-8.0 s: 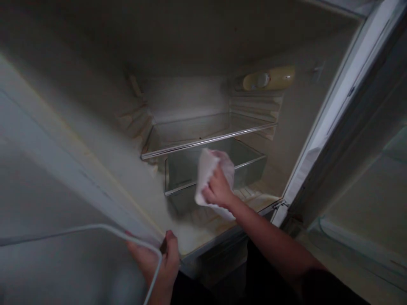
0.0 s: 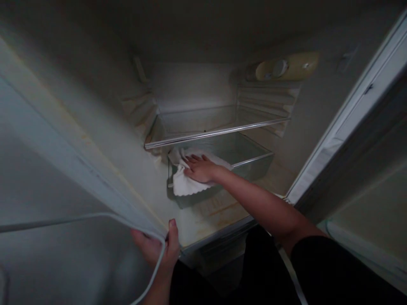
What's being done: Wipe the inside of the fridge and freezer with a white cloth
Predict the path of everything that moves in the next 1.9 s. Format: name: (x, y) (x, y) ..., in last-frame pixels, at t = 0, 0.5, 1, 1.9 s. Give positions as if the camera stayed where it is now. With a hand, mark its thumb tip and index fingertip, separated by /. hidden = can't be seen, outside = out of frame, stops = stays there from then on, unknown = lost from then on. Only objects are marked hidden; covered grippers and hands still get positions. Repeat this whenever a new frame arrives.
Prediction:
white cloth: (194, 173) (250, 157) (284, 132) (279, 175)
right hand: (185, 170)/(183, 159) (254, 150)/(254, 144) (277, 145)/(287, 128) (275, 183)/(274, 174)

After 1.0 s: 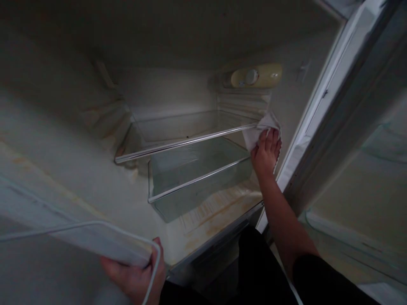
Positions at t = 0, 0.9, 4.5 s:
white cloth: (262, 135) (262, 175) (52, 147)
left hand: (164, 239)/(113, 237) (165, 240)/(115, 240) (154, 250)/(114, 243)
right hand: (258, 147)/(265, 131) (260, 183)/(258, 174) (7, 199)/(11, 193)

